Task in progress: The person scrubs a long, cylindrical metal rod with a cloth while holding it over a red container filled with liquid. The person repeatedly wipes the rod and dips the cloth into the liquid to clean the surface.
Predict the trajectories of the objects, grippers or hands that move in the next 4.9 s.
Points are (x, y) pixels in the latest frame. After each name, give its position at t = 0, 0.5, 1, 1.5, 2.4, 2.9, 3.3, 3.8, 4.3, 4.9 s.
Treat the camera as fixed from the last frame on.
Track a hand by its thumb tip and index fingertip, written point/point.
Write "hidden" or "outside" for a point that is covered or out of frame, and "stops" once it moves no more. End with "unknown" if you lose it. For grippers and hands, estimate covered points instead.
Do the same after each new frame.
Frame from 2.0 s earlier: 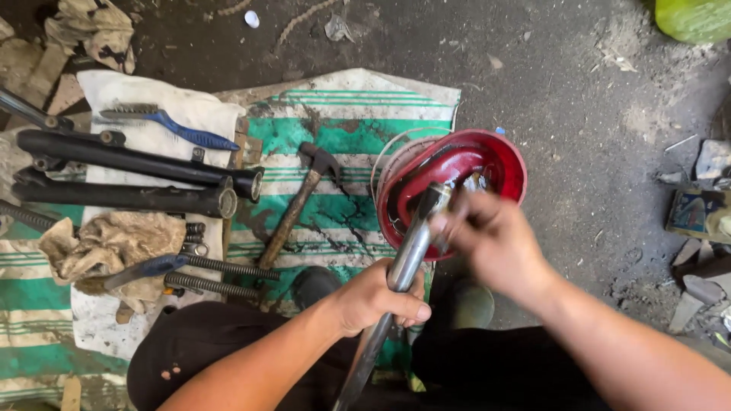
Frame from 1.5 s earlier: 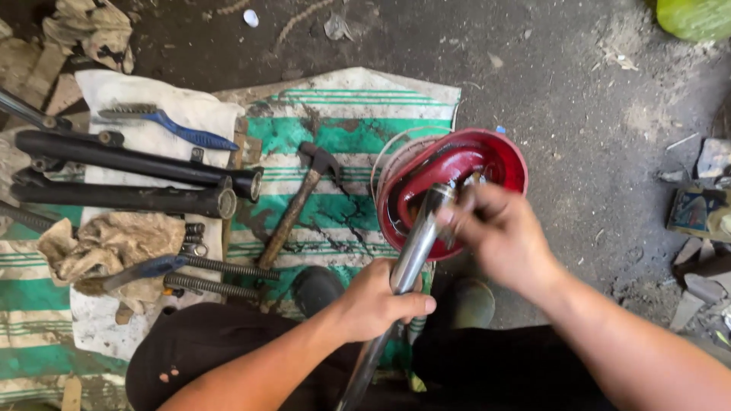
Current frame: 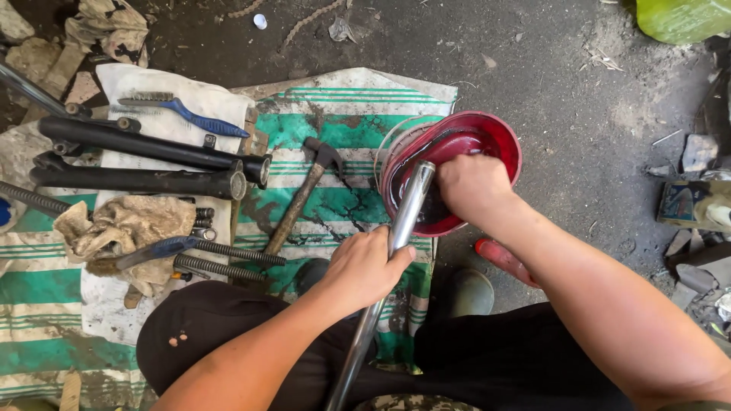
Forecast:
long chrome metal rod: (383, 280) (381, 279) (390, 273) (391, 273) (395, 271) (383, 268) (383, 270) (386, 270) (389, 267) (398, 267)
small yellowish scrubbing cloth: hidden (431, 190) (435, 172) (475, 156) (468, 153) (456, 170) (448, 180) (452, 161) (423, 182) (468, 141)
left hand: (410, 251)/(389, 249) (405, 247)/(389, 245) (413, 250)/(396, 251) (416, 252)/(394, 256) (418, 259)/(395, 249) (404, 255)/(387, 253) (407, 256)/(387, 256) (414, 256)/(396, 257) (424, 255)/(406, 263) (421, 267)/(409, 271)
right hand: (454, 177)/(455, 185) (418, 198)/(437, 193) (430, 173)/(451, 184) (485, 153)/(492, 153) (467, 146)/(488, 163) (457, 167)/(462, 176) (456, 176)/(463, 179) (457, 181)/(469, 184) (424, 193)/(440, 211) (474, 137)/(484, 160)

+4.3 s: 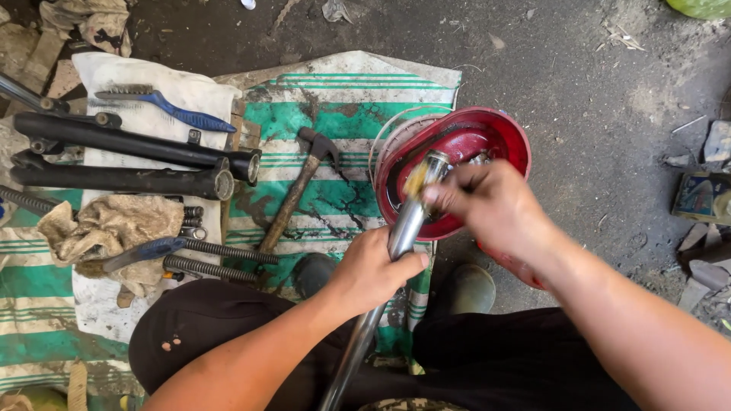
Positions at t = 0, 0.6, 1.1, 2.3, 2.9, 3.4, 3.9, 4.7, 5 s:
small yellowish scrubbing cloth: (424, 185) (473, 141) (482, 174) (446, 210) (453, 196) (447, 203) (447, 209) (454, 193) (440, 218)
left hand: (424, 262)/(404, 269) (420, 275)/(407, 278) (419, 264)/(401, 274) (421, 260)/(404, 270) (430, 266)/(403, 268) (417, 261)/(401, 266) (419, 268)/(398, 278) (419, 275)/(400, 284) (421, 275)/(408, 282)
right hand: (424, 197)/(441, 215) (480, 137)/(490, 162) (504, 173)/(502, 161) (445, 193)/(456, 194) (446, 178)/(463, 182) (448, 187)/(457, 190) (449, 192)/(459, 196) (460, 173)/(469, 180) (431, 203)/(448, 205)

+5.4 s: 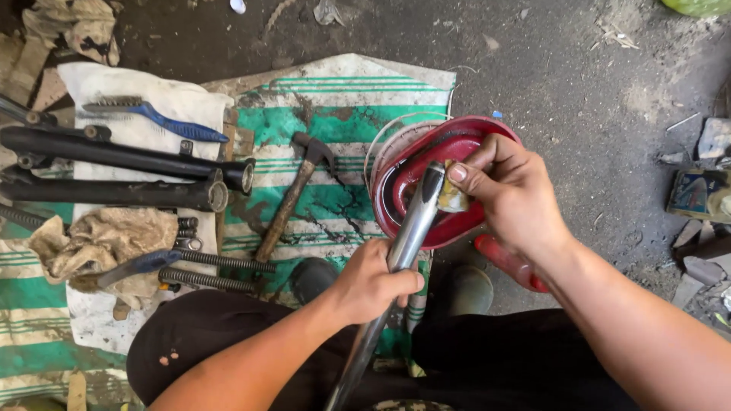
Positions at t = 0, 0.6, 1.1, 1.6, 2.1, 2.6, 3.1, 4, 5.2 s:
small yellowish scrubbing cloth: (452, 192) (435, 222) (439, 219) stops
left hand: (421, 283)/(412, 288) (419, 282)/(407, 292) (420, 285)/(404, 297) (418, 282)/(406, 293) (420, 285)/(404, 300) (420, 285)/(405, 301) (416, 282)/(403, 299) (420, 284)/(405, 301) (413, 281)/(411, 294)
right hand: (445, 172)/(460, 175) (428, 206)/(445, 210) (431, 198)/(447, 207) (437, 201)/(454, 204) (432, 205)/(448, 209) (437, 202)/(454, 204) (436, 194)/(452, 198) (436, 200)/(452, 202) (445, 197)/(460, 206)

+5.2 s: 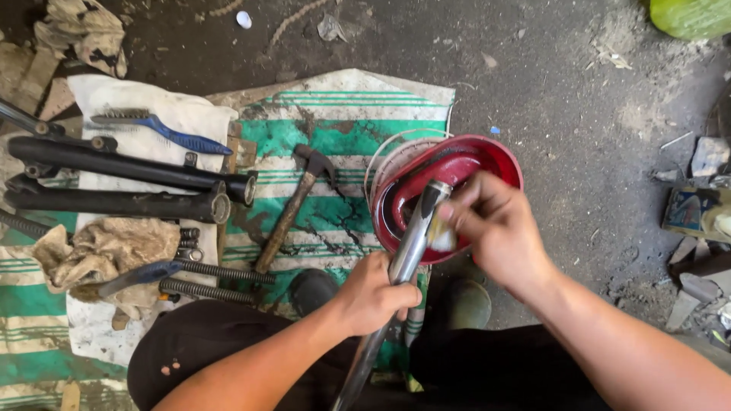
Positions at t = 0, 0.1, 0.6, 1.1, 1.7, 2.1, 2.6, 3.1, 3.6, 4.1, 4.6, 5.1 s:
long chrome metal rod: (393, 291) (396, 288) (396, 288) (393, 291) (395, 283) (392, 293) (390, 295) (392, 293) (391, 295) (390, 296) (388, 295) (377, 297)
small yellowish scrubbing cloth: (442, 232) (443, 236) (447, 227) (447, 213) (433, 235) (450, 209) (447, 208) (451, 208) (447, 213) (445, 212) (466, 200) (464, 202)
left hand: (412, 294)/(411, 307) (415, 294)/(411, 309) (413, 290)/(402, 308) (409, 280)/(398, 288) (409, 278)/(398, 283) (409, 285)/(396, 292) (419, 283)/(398, 287) (409, 282)/(398, 285) (408, 282)/(395, 284) (407, 282)/(393, 283) (403, 280)/(389, 286) (395, 276)/(379, 274)
right hand: (444, 211)/(459, 220) (443, 217)/(456, 224) (448, 208)/(459, 216) (448, 194)/(459, 203) (435, 217)/(449, 226) (452, 186)/(466, 199) (443, 190)/(456, 196) (453, 188)/(465, 198) (447, 194)/(461, 202) (445, 193)/(458, 201) (473, 195)/(474, 190) (447, 189)/(450, 194)

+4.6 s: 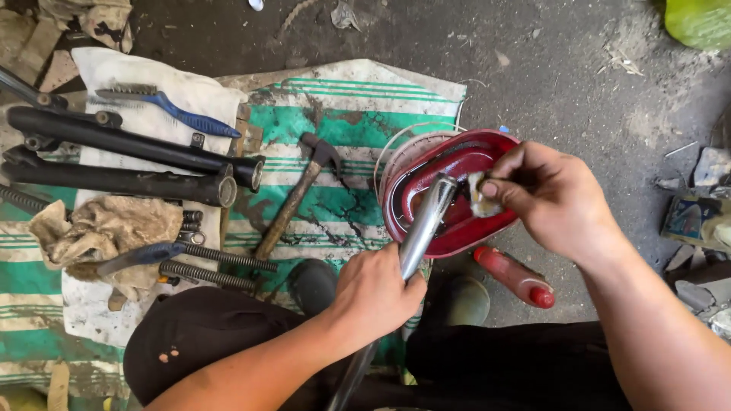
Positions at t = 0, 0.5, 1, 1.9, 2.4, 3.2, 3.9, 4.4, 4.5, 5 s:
small yellowish scrubbing cloth: (483, 195) (481, 197) (478, 199) (452, 208) (481, 188) (476, 193) (471, 198) (447, 203) (451, 196) (443, 215)
left hand: (412, 273)/(398, 279) (406, 269)/(388, 266) (413, 275)/(391, 267) (421, 273)/(394, 262) (422, 273)/(396, 264) (413, 269)/(399, 265) (411, 268)/(395, 266) (419, 271)/(396, 267) (421, 270)/(400, 267) (423, 272)/(402, 269)
right hand: (491, 191)/(493, 186) (459, 183)/(461, 189) (482, 196)/(483, 187) (426, 198)/(447, 198) (468, 173)/(475, 164) (490, 196)/(491, 199) (488, 199)/(481, 193) (442, 192)/(458, 182) (445, 181)/(461, 177) (431, 208)/(451, 206)

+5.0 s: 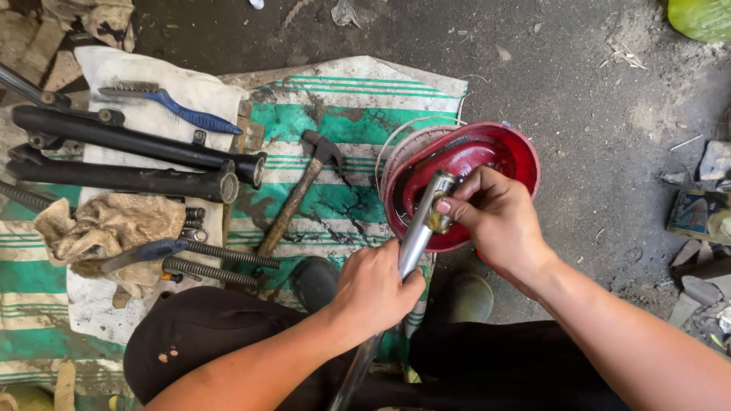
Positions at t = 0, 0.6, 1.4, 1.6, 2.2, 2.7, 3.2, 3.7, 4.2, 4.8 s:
small yellowish scrubbing cloth: (440, 216) (443, 209) (454, 192) (454, 195) (448, 211) (441, 209) (442, 205) (446, 210) (455, 214) (440, 204)
left hand: (420, 274)/(399, 270) (412, 272)/(399, 271) (419, 273)/(403, 269) (420, 274)/(403, 269) (424, 280)/(400, 283) (420, 288)/(408, 292) (420, 279)/(410, 280) (421, 290)/(409, 295) (423, 302)/(413, 306) (415, 278)/(402, 275)
right hand: (427, 209)/(447, 207) (445, 202)/(463, 204) (458, 180)/(476, 183) (459, 185)/(477, 191) (456, 207)/(459, 206) (451, 199)/(432, 186) (452, 192)/(437, 183) (458, 204)/(433, 191) (465, 211)/(435, 196) (446, 192)/(433, 199)

